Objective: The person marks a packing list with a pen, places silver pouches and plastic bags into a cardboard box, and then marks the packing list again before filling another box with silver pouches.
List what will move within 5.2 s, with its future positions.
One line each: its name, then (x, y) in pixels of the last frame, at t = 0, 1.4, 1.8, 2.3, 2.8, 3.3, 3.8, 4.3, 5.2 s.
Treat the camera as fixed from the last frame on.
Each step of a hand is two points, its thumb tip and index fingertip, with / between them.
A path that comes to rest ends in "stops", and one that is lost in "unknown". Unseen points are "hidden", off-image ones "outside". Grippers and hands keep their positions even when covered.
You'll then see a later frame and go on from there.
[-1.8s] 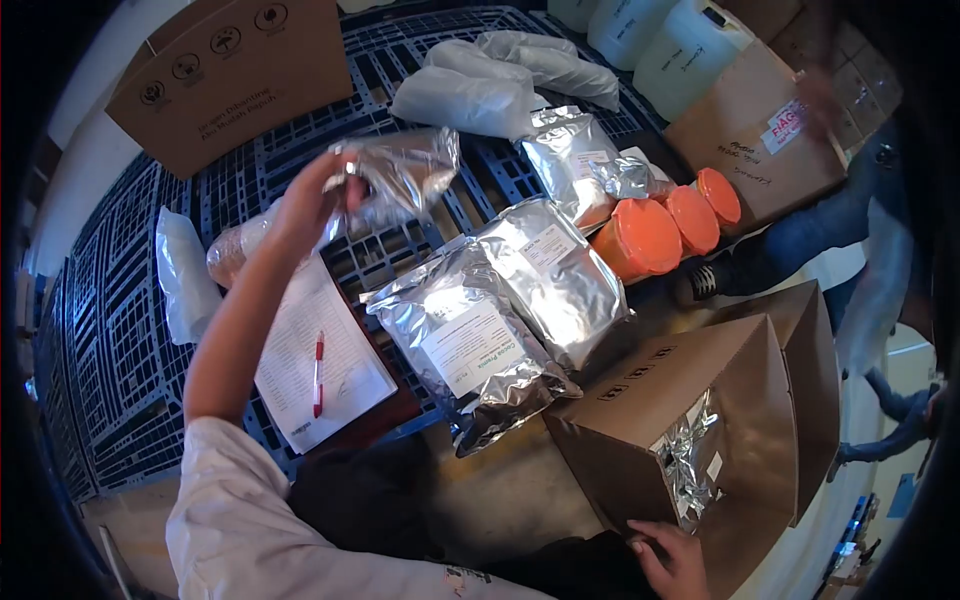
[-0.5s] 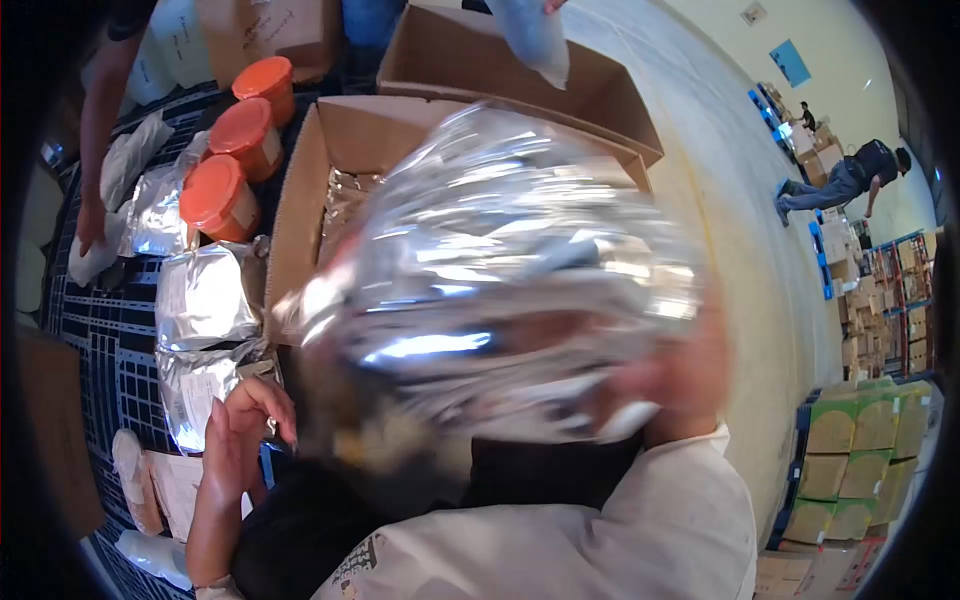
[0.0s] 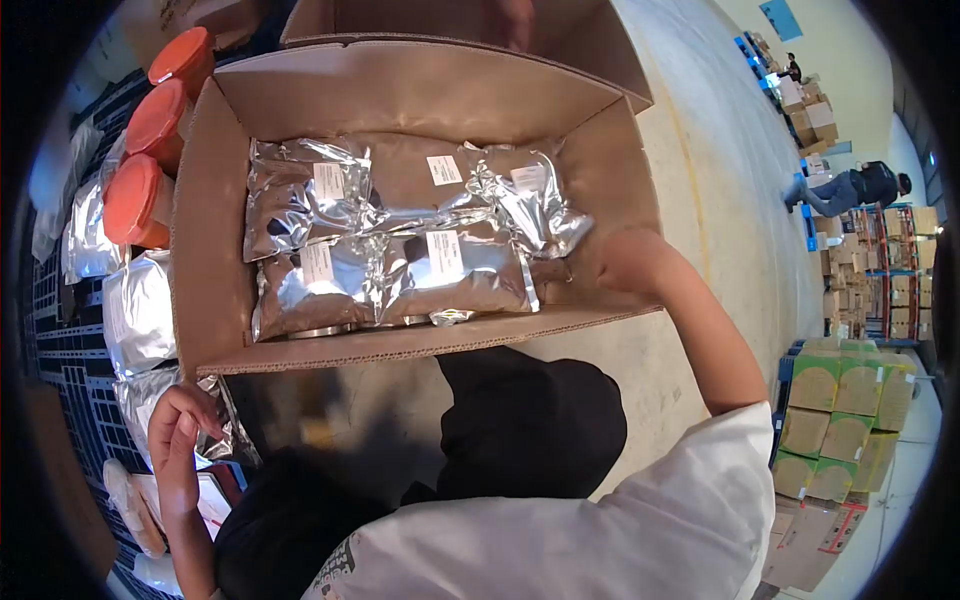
red pen: (204, 522) (204, 522) (210, 524) (191, 498) (199, 491) (199, 489) (204, 490) (208, 492) (202, 498)
right hand: (613, 262)/(610, 249) (184, 515)/(170, 516) (199, 508)/(192, 510) (185, 504)/(175, 495) (196, 500)/(189, 496) (196, 500)/(189, 495) (202, 502)/(195, 496) (203, 503)/(198, 498) (190, 499)/(181, 496)

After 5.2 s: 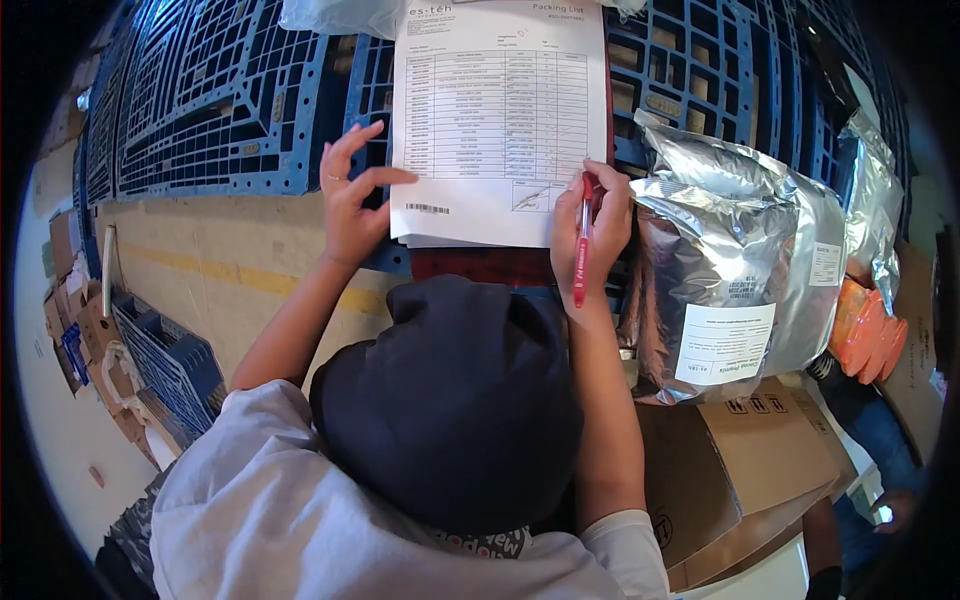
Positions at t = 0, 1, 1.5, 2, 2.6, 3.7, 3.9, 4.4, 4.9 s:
red pen: (583, 237) (717, 260) (593, 98) (584, 100) (600, 109) (592, 181) (590, 183) (619, 255) (646, 255)
packing list sheet: (498, 120) (414, 7) (407, 13) (411, 15) (408, 14) (404, 19) (406, 16) (513, 120) (513, 120)
long translucent white plastic bag: (338, 15) (338, 15) (338, 15) (338, 15) (338, 15) (338, 15) (338, 15) (338, 15) outside
left hand: (410, 190)/(408, 163) (390, 47)/(390, 56) (388, 45)/(390, 55) (386, 44)/(388, 56) (386, 43)/(388, 57) (386, 43)/(387, 60) (386, 42)/(386, 60) (344, 57)/(354, 39) (320, 12)/(319, 1)
right hand: (575, 180)/(590, 167) (691, 153)/(690, 140) (559, 69)/(572, 66) (553, 73)/(566, 69) (572, 73)/(584, 74) (557, 146)/(573, 143) (554, 148)/(570, 146) (612, 189)/(638, 181) (538, 186)/(565, 135)

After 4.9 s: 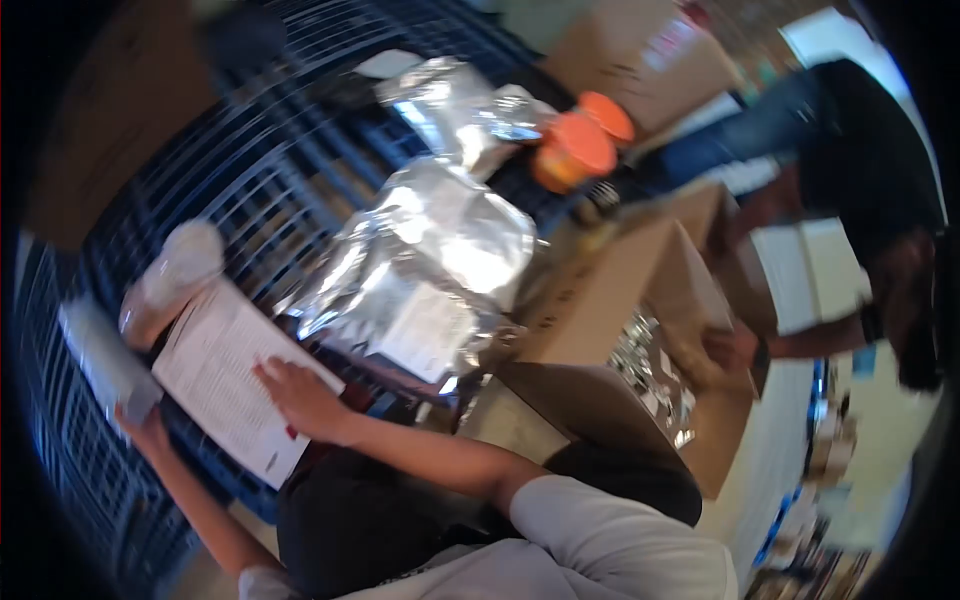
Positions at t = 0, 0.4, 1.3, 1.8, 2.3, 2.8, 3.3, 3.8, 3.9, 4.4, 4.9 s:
long translucent white plastic bag: (108, 357) (106, 361) (222, 350) (211, 362) (757, 196) (748, 262) (754, 262) (749, 266) (741, 272) (734, 275) (725, 272)
left hand: (130, 404)/(123, 396) (97, 417)/(106, 409) (174, 345)/(152, 360) (122, 415)/(111, 384) (260, 363)/(256, 346) (262, 369)/(242, 346) (280, 371)/(249, 334) (273, 368)/(248, 332) (271, 368)/(248, 333) (261, 367)/(246, 334) (109, 114)/(109, 89)
right hand: (283, 398)/(262, 365) (336, 429)/(309, 407) (279, 389)/(293, 365) (354, 395)/(342, 362) (748, 322)/(745, 279) (744, 335)/(743, 310) (746, 335)/(747, 313) (740, 336)/(740, 315) (733, 336)/(732, 314) (732, 324)/(726, 304) (733, 333)/(719, 326)

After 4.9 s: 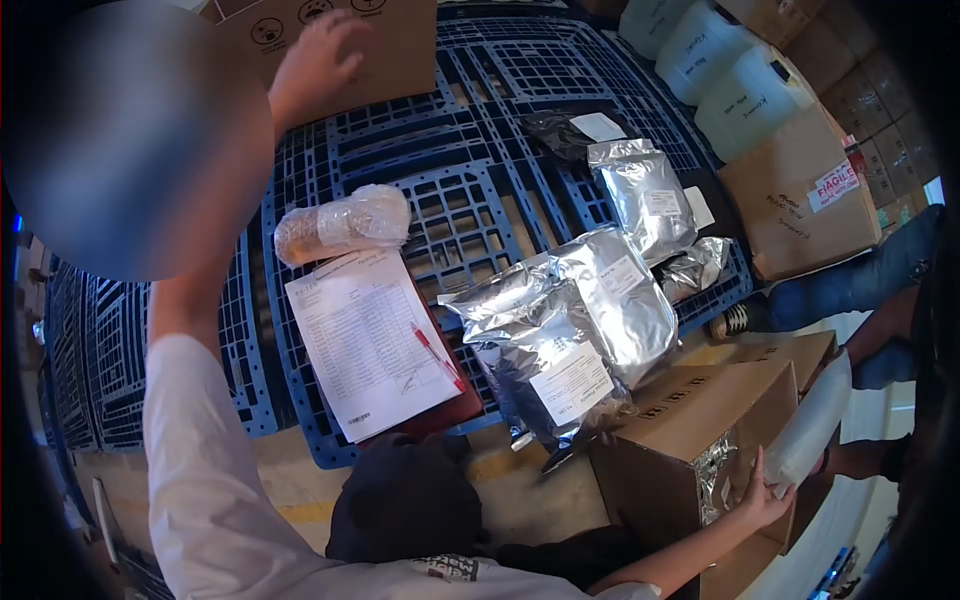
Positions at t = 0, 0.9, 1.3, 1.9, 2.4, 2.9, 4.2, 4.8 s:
large open cardboard box: (330, 52) (364, 54) (466, 105) (496, 163) (516, 168) (523, 208) (522, 53) (446, 29)
silver pouch with small label: (619, 300) (619, 300) (619, 300) (619, 300) (619, 301) (620, 306) (705, 288) (811, 39)
left hand: (353, 51)/(359, 28) (311, 18)/(319, 10) (327, 38)/(354, 21) (361, 74)/(389, 62) (350, 87)/(347, 93) (469, 16)/(448, 15) (566, 143)/(490, 116) (452, 143)/(399, 181)
right hand: (794, 480)/(785, 470) (772, 478)/(757, 466) (792, 479)/(780, 477) (663, 348)/(680, 337) (659, 313)/(652, 330) (680, 300)/(670, 331) (775, 277)/(765, 286) unknown

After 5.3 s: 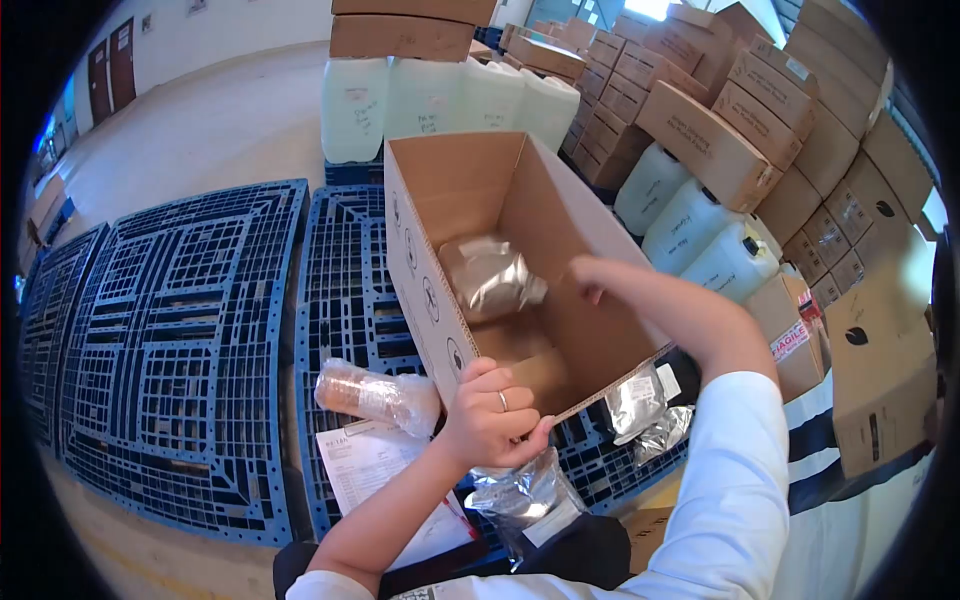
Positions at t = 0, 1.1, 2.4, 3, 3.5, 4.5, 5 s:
large open cardboard box: (510, 277) (540, 301) (547, 300) (532, 292) (534, 292) (528, 289) (539, 328)
medium silver pouch with small label: (634, 400) (634, 400) (698, 371) (804, 291) (593, 313) (536, 347) (554, 351)
left hand: (548, 421)/(514, 433) (547, 419)/(517, 421) (552, 412)/(526, 415) (551, 416)/(527, 418) (559, 413)/(533, 418) (559, 422)/(531, 420) (559, 413)/(541, 408)
right hand: (553, 279)/(544, 277) (562, 228)/(547, 214) (752, 340)/(752, 356) (918, 258)/(922, 296) (634, 302)/(652, 332) (527, 398)/(526, 389) (572, 238)/(576, 240)

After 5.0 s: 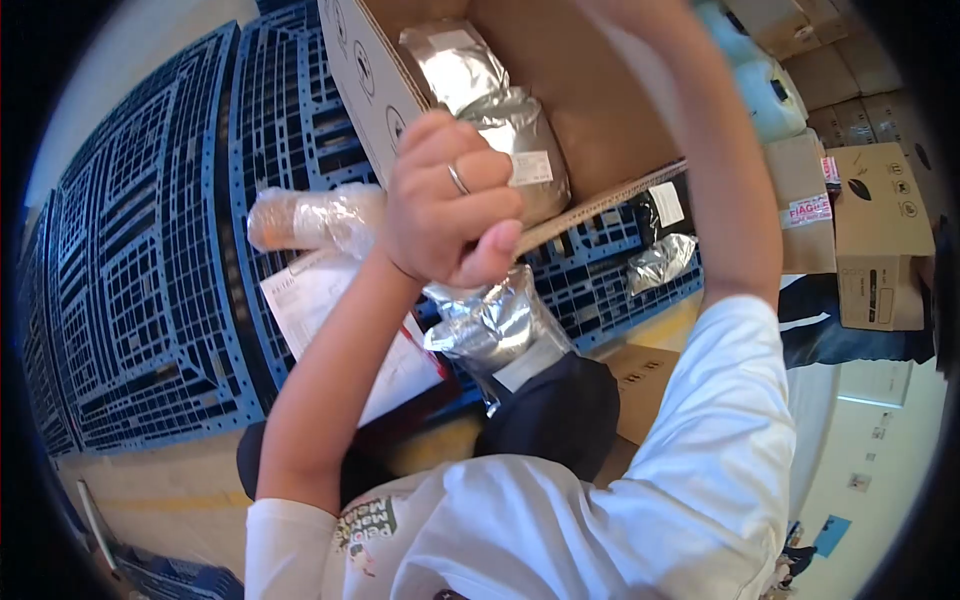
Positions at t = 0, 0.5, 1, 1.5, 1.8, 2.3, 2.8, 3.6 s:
large open cardboard box: (502, 105) (521, 101) (520, 83) stops
large silver pouch with large label: (498, 333) (496, 338) (715, 322) (498, 98) (498, 98) (498, 98) (498, 98) hidden
large silver pouch with large label: hidden hidden (516, 356) (516, 356) (516, 356) (483, 340) (752, 442) hidden
left hand: (521, 227)/(493, 217) (523, 222)/(493, 214) (223, 284)/(239, 273) (254, 304)/(266, 296) (276, 306)/(288, 302) (309, 315)/(316, 312) (252, 297)/(265, 286) (266, 343)/(266, 335)
right hand: outside (516, 356)/(522, 333) (798, 400)/(799, 372) outside (695, 269)/(706, 274) (488, 339)/(501, 329) (818, 305)/(816, 310) (374, 385)/(396, 361)

